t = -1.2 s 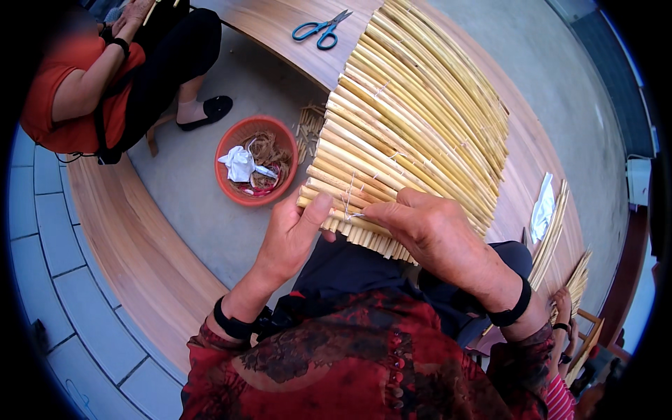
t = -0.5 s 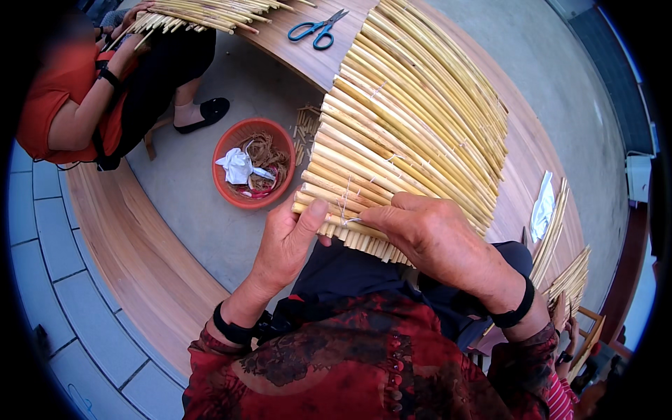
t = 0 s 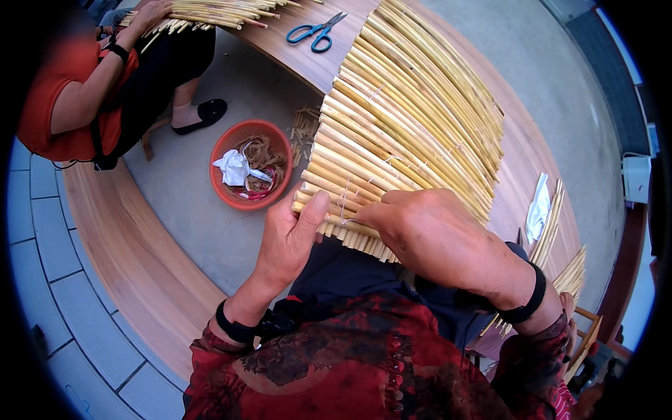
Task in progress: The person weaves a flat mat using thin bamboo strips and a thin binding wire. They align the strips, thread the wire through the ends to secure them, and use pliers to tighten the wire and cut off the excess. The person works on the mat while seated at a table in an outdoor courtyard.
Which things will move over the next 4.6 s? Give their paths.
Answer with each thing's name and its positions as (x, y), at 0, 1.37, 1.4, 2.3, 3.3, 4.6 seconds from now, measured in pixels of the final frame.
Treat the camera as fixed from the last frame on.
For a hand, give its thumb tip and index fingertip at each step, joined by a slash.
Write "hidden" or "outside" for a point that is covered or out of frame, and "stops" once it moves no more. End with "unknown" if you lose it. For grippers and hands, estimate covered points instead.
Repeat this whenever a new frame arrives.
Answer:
woven bamboo strip mat: (404, 138) (519, 195) (547, 218) (528, 244) (506, 229) (652, 203)
thin binding wire with needle: (348, 218) (463, 305) (477, 321) (509, 317) (493, 320) hidden
left hand: (322, 195)/(335, 189) (447, 232)/(411, 215) (473, 251)/(441, 231) (467, 326)/(524, 315) (476, 326)/(501, 321) unknown
right hand: (388, 229)/(377, 223) (575, 188)/(523, 155) (589, 199)/(534, 165) (546, 289)/(543, 259) (534, 279)/(522, 252) unknown

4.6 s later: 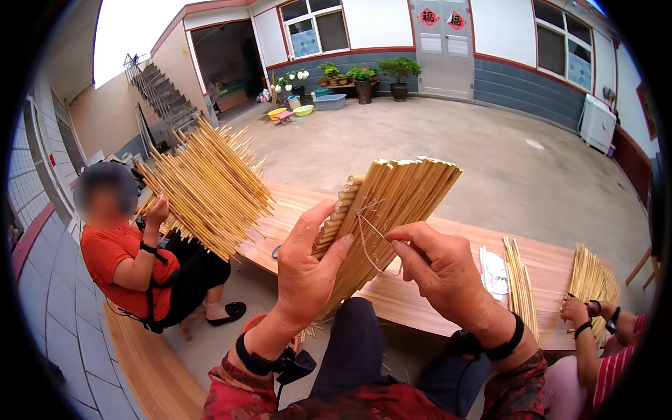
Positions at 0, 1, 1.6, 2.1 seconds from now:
woven bamboo strip mat: (376, 223) (407, 256) (403, 264) hidden
thin binding wire with needle: (373, 239) (423, 281) (417, 286) (415, 290)
left hand: (343, 238)/(334, 204) (397, 275)/(402, 247) (394, 280)/(402, 253) unknown
right hand: (392, 251)/(393, 236) (442, 285)/(436, 273) (435, 285)/(431, 274) (434, 286)/(427, 277)

